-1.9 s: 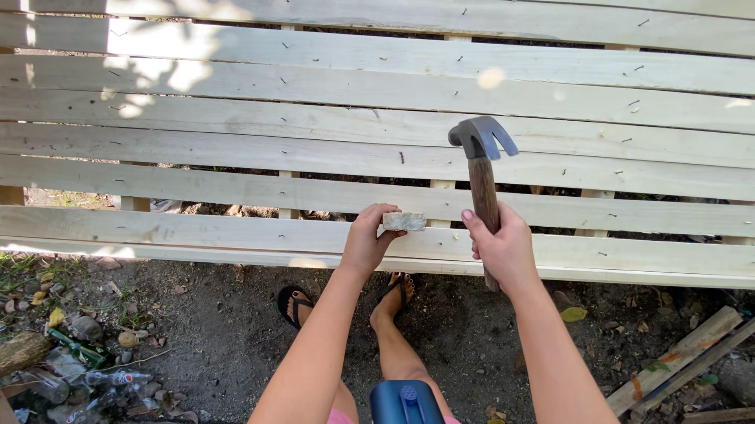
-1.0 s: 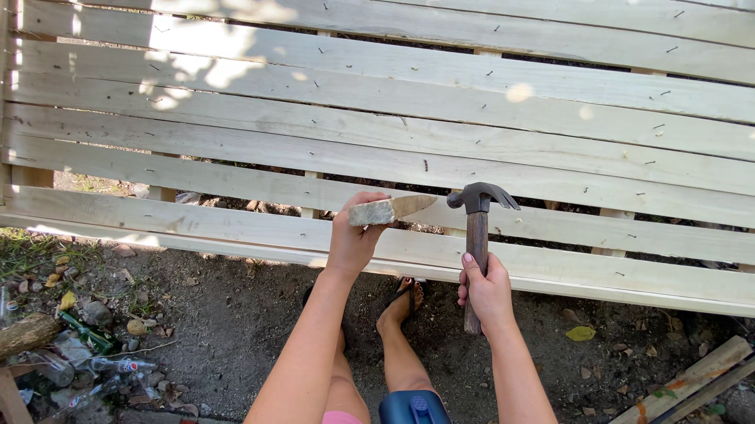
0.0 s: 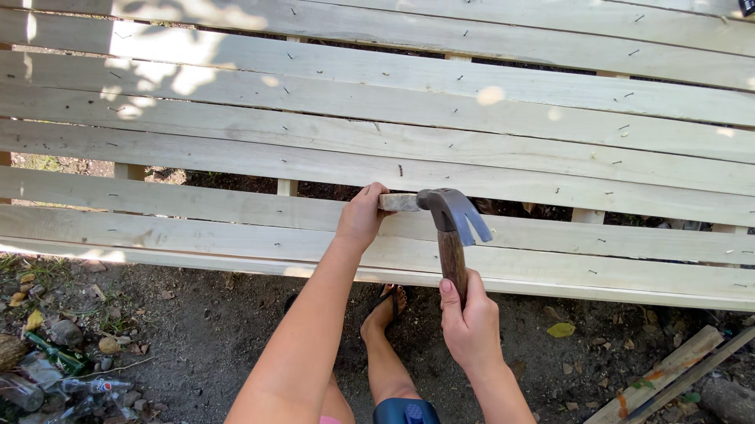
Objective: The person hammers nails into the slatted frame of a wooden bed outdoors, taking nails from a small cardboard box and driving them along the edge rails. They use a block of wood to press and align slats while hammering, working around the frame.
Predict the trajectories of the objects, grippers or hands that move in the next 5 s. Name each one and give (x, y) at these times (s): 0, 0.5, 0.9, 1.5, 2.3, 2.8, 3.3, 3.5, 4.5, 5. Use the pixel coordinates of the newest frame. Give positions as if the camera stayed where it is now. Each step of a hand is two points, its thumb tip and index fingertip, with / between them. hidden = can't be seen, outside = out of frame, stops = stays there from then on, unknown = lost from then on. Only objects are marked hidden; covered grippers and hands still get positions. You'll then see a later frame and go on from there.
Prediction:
claw hammer with wooden handle: (451, 250) (492, 255) (494, 283) (473, 279) (458, 258) (483, 250) (467, 279) (468, 293) (445, 257) (411, 202)
wooden wedge block: (399, 203) (400, 207) (377, 209) (385, 205) (401, 186) (401, 189) (378, 205) (363, 223) (407, 230) (365, 229)
left hand: (391, 210)/(383, 195) (390, 214)/(388, 197) (380, 218)/(377, 206) (391, 214)/(384, 203) (403, 197)/(392, 180) (403, 199)/(390, 181) (378, 215)/(372, 192) (368, 234)/(362, 213) (397, 244)/(386, 225) (363, 250)/(359, 232)
right hand: (443, 279)/(447, 278) (482, 276)/(473, 279) (484, 301)/(475, 303) (456, 295)/(460, 303) (444, 275)/(452, 283) (461, 274)/(459, 279) (464, 282)/(451, 294) (463, 292)/(452, 305) (404, 284)/(424, 275) (352, 236)/(382, 218)

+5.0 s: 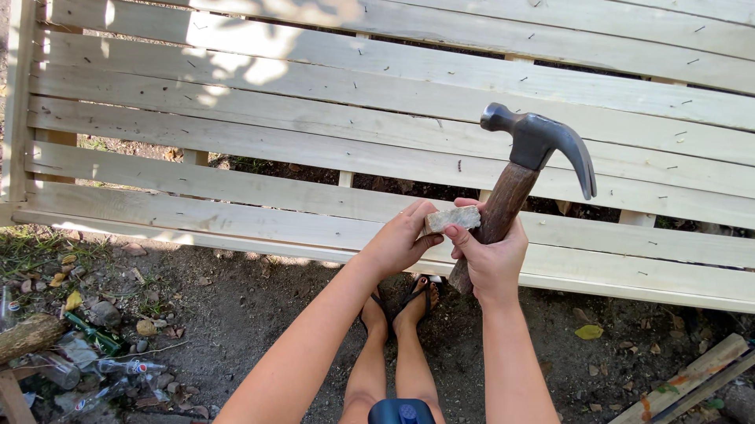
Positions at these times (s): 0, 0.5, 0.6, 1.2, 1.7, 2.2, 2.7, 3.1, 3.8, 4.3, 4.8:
claw hammer with wooden handle: (510, 194) (529, 167) (512, 162) (501, 192) (504, 182) (380, 159) (421, 177) (374, 163) (317, 176) (316, 182) (352, 185)
wooden wedge block: (449, 220) (428, 169) (408, 162) (393, 186) (387, 180) (308, 189) (363, 212) (363, 216) (376, 227) (394, 224) (407, 228)
long pale wooden slat: (474, 221) (484, 226) (487, 223) (478, 219) (475, 218) (460, 278) stops
left hand: (440, 241)/(435, 223) (322, 175)/(311, 188) (320, 173)/(310, 192) (319, 166)/(311, 188) (321, 166)/(311, 187) (292, 177)/(335, 174) (360, 206)/(363, 210) (354, 212)/(369, 231) (380, 225)/(379, 204) (406, 210)/(404, 188) (402, 236)/(402, 213)
right hand: (449, 225)/(475, 209) (466, 198)/(486, 191) (448, 198)/(470, 189) (466, 221)/(474, 206) (458, 199)/(471, 196) (332, 207)/(359, 188) (367, 219)/(396, 202) (362, 198)/(388, 194) (322, 187)/(335, 174) (323, 187)/(339, 171) (361, 188)/(378, 175)

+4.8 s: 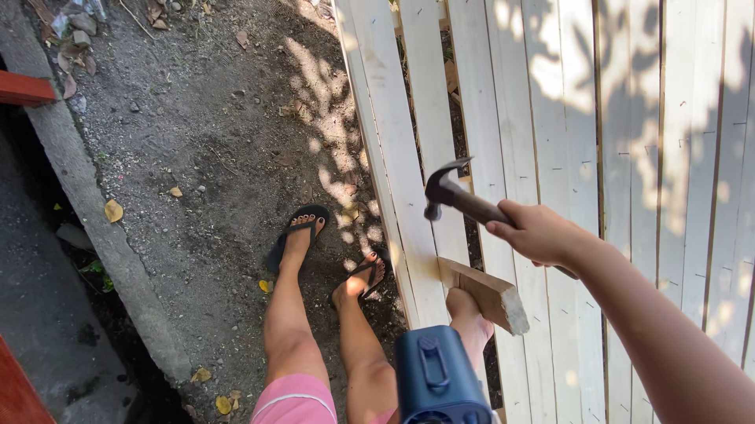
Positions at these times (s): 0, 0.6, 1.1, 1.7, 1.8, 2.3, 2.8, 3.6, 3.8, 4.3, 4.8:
claw hammer with wooden handle: (484, 212) (526, 194) (490, 221) (560, 377) (546, 417) outside (501, 418) (510, 367) (502, 351) (546, 376) (553, 400)
wooden wedge block: (486, 294) (485, 315) (486, 323) (485, 322) (485, 322) (482, 317) (489, 328) (501, 342) (514, 366) (532, 418) outside
left hand: (424, 262)/(444, 252) (408, 261)/(430, 254) (411, 276)/(436, 272) (409, 294)/(413, 306) (397, 282)/(404, 267) (460, 309)/(470, 290) (472, 319)/(479, 299) (481, 302)/(502, 269) (477, 326)/(492, 287) (514, 363)/(518, 318) (508, 379)/(509, 343)
right hand: (490, 226)/(502, 234) (530, 206)/(542, 219) (493, 234)/(505, 247) (530, 394)/(541, 392) (513, 421)/(519, 415) outside outside (491, 362)/(473, 366) (475, 346)/(468, 344) (509, 375)/(506, 366) (518, 400)/(514, 394)

